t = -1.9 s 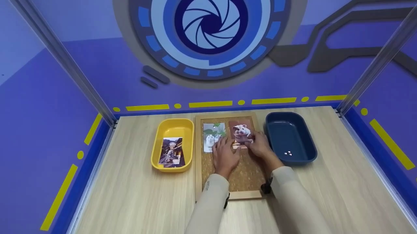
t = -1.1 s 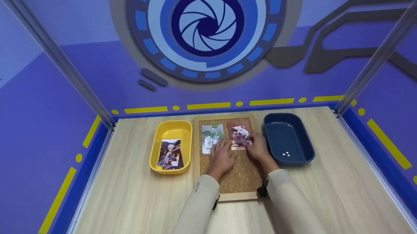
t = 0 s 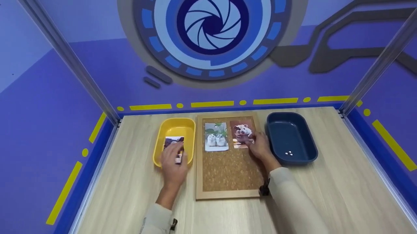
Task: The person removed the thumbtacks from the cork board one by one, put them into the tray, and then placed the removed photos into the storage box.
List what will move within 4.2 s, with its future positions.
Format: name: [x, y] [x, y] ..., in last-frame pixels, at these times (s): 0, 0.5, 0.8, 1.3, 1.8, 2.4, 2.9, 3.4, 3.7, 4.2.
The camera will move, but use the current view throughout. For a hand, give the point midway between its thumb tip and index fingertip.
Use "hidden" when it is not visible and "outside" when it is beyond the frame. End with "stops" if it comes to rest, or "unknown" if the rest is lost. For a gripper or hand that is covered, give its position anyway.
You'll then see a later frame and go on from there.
left hand: [187, 151] [166, 154] stops

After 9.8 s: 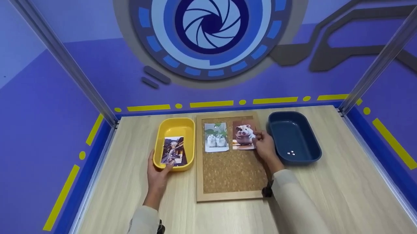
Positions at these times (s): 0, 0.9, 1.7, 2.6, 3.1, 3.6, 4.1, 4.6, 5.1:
single hamster photo with brown background: [244, 135] [244, 135] [244, 134] [234, 132] [221, 134] [211, 134] [201, 135] [190, 139] [188, 141]
right hand: [255, 138] [256, 138] [256, 138] [246, 136] [233, 137] [224, 136] [214, 138] [201, 141] [198, 142]

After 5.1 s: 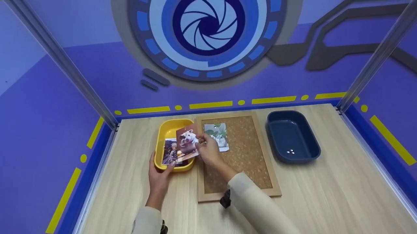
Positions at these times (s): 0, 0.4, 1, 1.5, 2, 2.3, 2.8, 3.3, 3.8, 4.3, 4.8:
single hamster photo with brown background: [188, 142] [186, 142] [182, 144] [175, 149] stops
left hand: [165, 158] [166, 158] [166, 158] [166, 158] [166, 158] [166, 158] [166, 158] [166, 158] [165, 158] [170, 157] [216, 154]
right hand: [198, 143] [195, 143] [191, 144] [184, 152] [180, 156] [176, 156] [193, 140] [234, 145] [241, 148] stops

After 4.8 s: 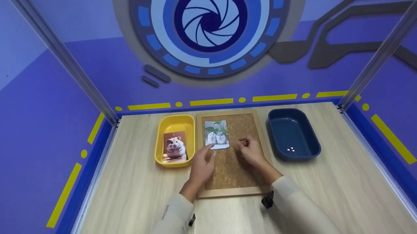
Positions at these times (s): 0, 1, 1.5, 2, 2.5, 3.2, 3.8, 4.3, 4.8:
right hand: [241, 144] [227, 142] [223, 136] [220, 132] [220, 129] stops

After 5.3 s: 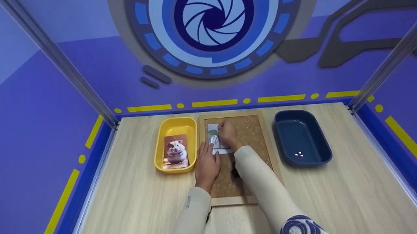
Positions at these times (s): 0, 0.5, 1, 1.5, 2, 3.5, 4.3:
small metal thumbtack: [219, 126] [218, 127] [221, 127] [220, 138] [232, 154] [301, 152] [301, 152]
right hand: [222, 130] [221, 130] [223, 131] [223, 143] [234, 159] [307, 154] [306, 152]

